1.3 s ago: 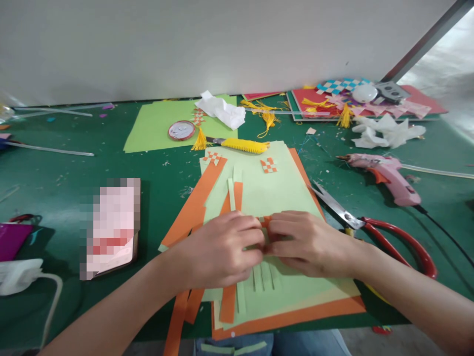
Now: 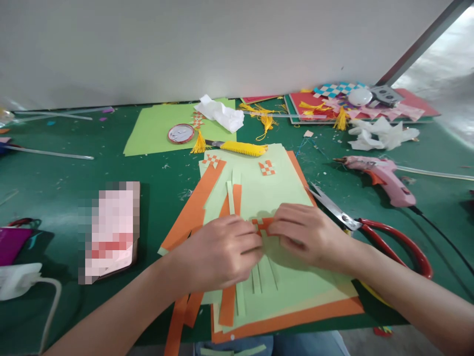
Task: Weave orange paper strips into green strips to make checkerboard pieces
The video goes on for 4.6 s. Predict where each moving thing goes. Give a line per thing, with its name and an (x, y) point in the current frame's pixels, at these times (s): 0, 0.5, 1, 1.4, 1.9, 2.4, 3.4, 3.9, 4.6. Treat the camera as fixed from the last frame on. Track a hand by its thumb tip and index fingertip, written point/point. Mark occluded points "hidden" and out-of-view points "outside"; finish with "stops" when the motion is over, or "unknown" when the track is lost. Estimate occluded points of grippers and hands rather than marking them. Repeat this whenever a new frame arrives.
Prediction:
left hand: (256, 256)/(257, 258) (257, 254)/(255, 258) (258, 254)/(263, 254) (262, 256)/(267, 256) (258, 240)/(252, 232) (258, 241)/(254, 221) (262, 241)/(250, 224) (259, 245)/(245, 228) (254, 243)/(246, 233)
right hand: (279, 230)/(270, 238) (273, 240)/(260, 230) (272, 238)/(266, 233) (274, 232)/(270, 229) (273, 230)/(266, 229) (272, 231)/(263, 221) (269, 229)/(263, 224) (269, 230)/(265, 227) (269, 231)/(265, 228)

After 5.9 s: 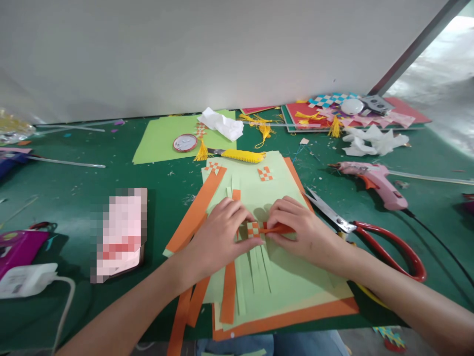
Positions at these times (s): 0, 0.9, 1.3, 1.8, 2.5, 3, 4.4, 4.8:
orange and green woven paper piece: (256, 230) (258, 232) (259, 232) (265, 236) (267, 245) (266, 245) (260, 226) (261, 227)
left hand: (266, 242)/(254, 227) (265, 241)/(252, 252) (267, 239)/(256, 253) (261, 230)/(260, 235) (266, 244)/(261, 245) (270, 249)/(269, 239) (271, 239)/(258, 229) (273, 240)/(261, 241)
right hand: (269, 230)/(272, 234) (269, 234)/(275, 239) (271, 233)/(278, 238) (274, 233)/(277, 240) (273, 242)/(280, 248) (273, 243)/(278, 249) (269, 231)/(285, 246) (271, 231)/(290, 244)

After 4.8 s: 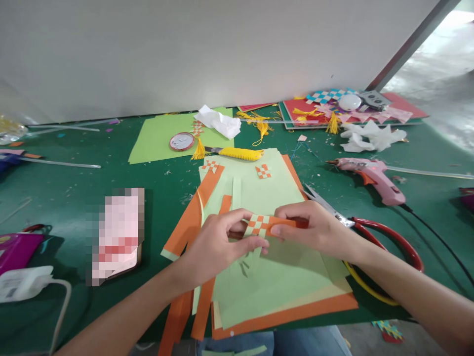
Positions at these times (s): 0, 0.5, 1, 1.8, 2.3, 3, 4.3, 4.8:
left hand: (271, 238)/(260, 240) (272, 243)/(264, 249) (267, 241)/(264, 251) (268, 240)/(263, 254) (268, 234)/(263, 247) (266, 236)/(254, 256) (263, 235)/(246, 228) (263, 236)/(251, 228)
right hand: (269, 229)/(289, 241) (268, 233)/(277, 238) (267, 240)/(280, 243) (270, 234)/(280, 242) (267, 233)/(280, 241) (268, 236)/(278, 242) (270, 226)/(278, 237) (270, 228)/(277, 239)

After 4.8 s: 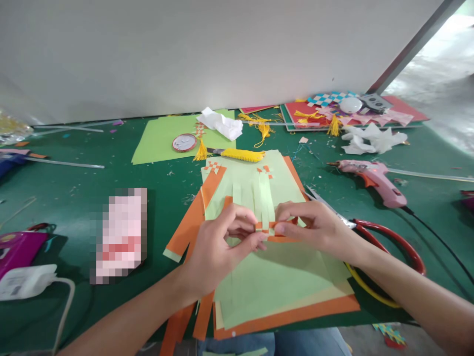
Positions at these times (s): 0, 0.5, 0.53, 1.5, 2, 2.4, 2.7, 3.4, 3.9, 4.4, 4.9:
left hand: (265, 236)/(254, 229) (264, 233)/(252, 229) (265, 232)/(252, 228) (265, 232)/(255, 228) (260, 226)/(256, 218) (252, 220)/(260, 213) (264, 229)/(261, 216) (266, 234)/(266, 219) (274, 255)/(268, 221) (272, 250)/(266, 223) (265, 245)/(265, 222)
right hand: (272, 228)/(280, 239) (274, 229)/(293, 246) (274, 229)/(292, 246) (272, 235)/(276, 248) (272, 235)/(278, 250) (271, 235)/(279, 247) (271, 237)/(281, 248) (272, 228)/(290, 237) (271, 233)/(282, 240) (271, 233)/(279, 239) (273, 227)/(286, 236)

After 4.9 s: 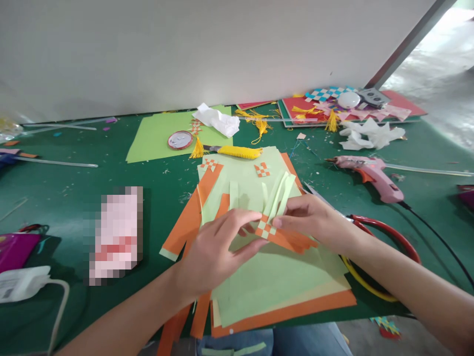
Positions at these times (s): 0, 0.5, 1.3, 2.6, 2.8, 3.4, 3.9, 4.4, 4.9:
left hand: (262, 243)/(262, 220) (258, 239)/(264, 229) (268, 231)/(263, 243) (264, 230)/(255, 247) (267, 235)/(255, 237) (266, 242)/(259, 222) (269, 248)/(255, 219) (264, 239)/(256, 227) (265, 241)/(255, 226)
right hand: (269, 224)/(283, 233) (268, 216)/(283, 227) (269, 220)/(272, 229) (266, 229)/(288, 244) (267, 228)/(297, 238) (268, 233)/(300, 238) (269, 231)/(289, 240) (269, 230)/(288, 240) (269, 231)/(283, 240)

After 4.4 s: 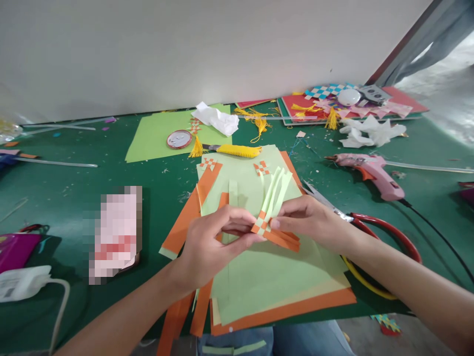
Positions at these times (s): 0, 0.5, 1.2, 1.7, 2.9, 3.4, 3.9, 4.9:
orange and green woven paper piece: (263, 224) (263, 225) (261, 227) (261, 228) (261, 229) (260, 228) (260, 228) (256, 215)
left hand: (263, 237)/(255, 225) (264, 239)/(254, 225) (262, 244)/(250, 233) (264, 245)/(250, 236) (263, 247)/(252, 233) (255, 221)/(246, 236) (254, 223)/(244, 240) (250, 207)/(255, 234)
right hand: (267, 228)/(287, 238) (267, 230)/(282, 238) (266, 233)/(291, 238) (265, 233)/(290, 239) (266, 235)/(287, 241) (261, 231)/(276, 242) (261, 231)/(277, 243) (271, 218)/(269, 225)

